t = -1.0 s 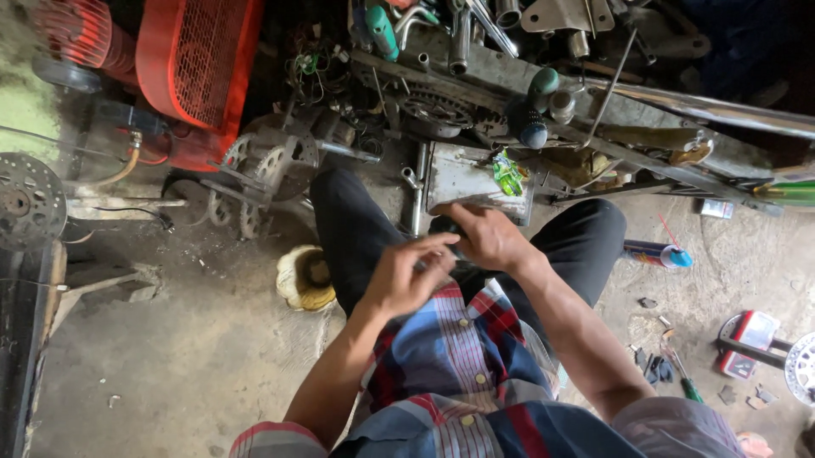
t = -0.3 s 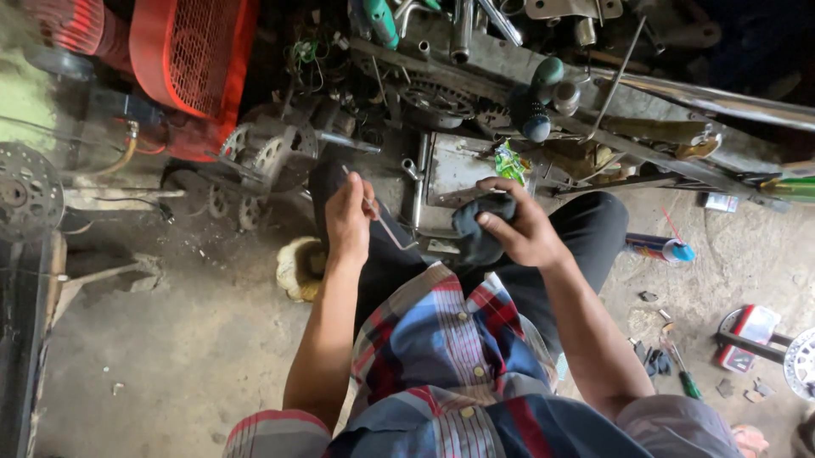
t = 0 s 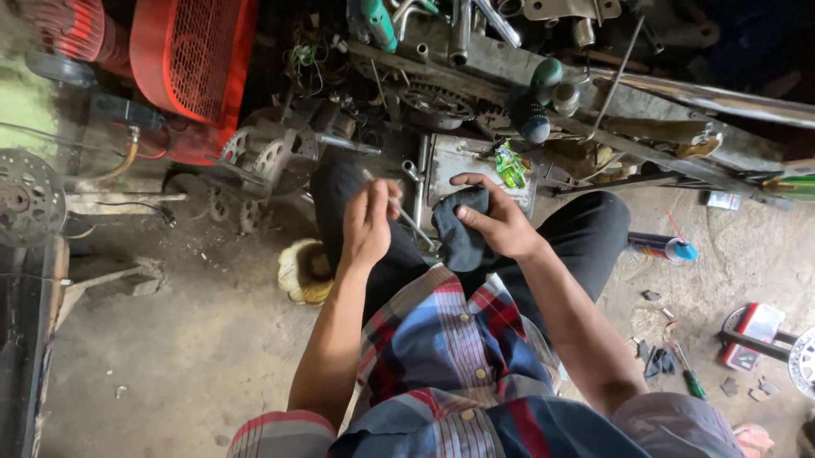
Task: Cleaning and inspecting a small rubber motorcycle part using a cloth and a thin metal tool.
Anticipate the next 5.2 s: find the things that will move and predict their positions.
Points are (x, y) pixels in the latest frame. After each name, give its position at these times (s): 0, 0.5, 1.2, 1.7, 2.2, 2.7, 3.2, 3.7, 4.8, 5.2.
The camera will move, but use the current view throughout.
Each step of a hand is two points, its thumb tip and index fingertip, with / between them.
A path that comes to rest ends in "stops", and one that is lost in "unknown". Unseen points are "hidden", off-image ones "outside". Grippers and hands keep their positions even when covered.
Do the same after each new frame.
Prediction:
dark gray cloth: (460, 226) (443, 233) (463, 219) (456, 235) (456, 209) (458, 195) (453, 203) (435, 211) (440, 193) (441, 191)
thin metal hex key: (400, 211) (408, 201) (396, 208) (412, 195) (450, 160) (434, 214) (450, 170) (444, 173) (409, 208) (401, 201)
left hand: (378, 184)/(397, 196) (405, 179)/(414, 196) (388, 177)/(397, 198) (403, 176)/(415, 181) (433, 219)/(425, 212) (424, 221)/(424, 218) (427, 219)/(425, 213) (429, 221)/(422, 216) (380, 226)/(381, 227) (404, 197)/(412, 196)
right hand: (459, 211)/(454, 182) (436, 251)/(424, 212) (460, 239)/(450, 207) (443, 241)/(439, 208) (445, 210)/(460, 182) (472, 172)/(464, 172) (485, 185)/(445, 175) (443, 202)/(433, 199) (462, 176)/(454, 167) (457, 184)/(449, 175)

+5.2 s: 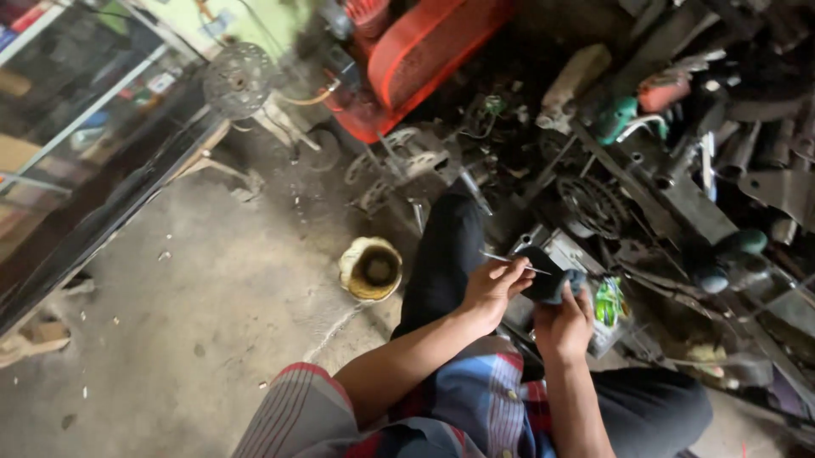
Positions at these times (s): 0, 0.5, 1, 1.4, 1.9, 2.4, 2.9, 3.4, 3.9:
dark gray cloth: (551, 280) (546, 292) (576, 283) (587, 295) (582, 302) (576, 292) (619, 298) (592, 301) (586, 308)
thin metal hex key: (516, 263) (509, 251) (523, 264) (543, 282) (561, 283) (555, 292) (556, 270) hidden hidden
left hand: (521, 262)/(526, 266) (517, 259)/(525, 256) (523, 263)/(534, 267) (533, 286)/(535, 284) (553, 287)/(544, 281) (550, 297)/(538, 303) (553, 280)/(545, 289) (578, 311)/(572, 317) (575, 326)/(575, 316)
right hand: (569, 284)/(567, 272) (563, 291)/(566, 281) (601, 293)/(605, 281) (610, 295)/(610, 279) (586, 301)/(591, 288) (576, 293)/(583, 274) (613, 298)/(629, 291) (619, 317)/(620, 283) (614, 333)/(615, 327)

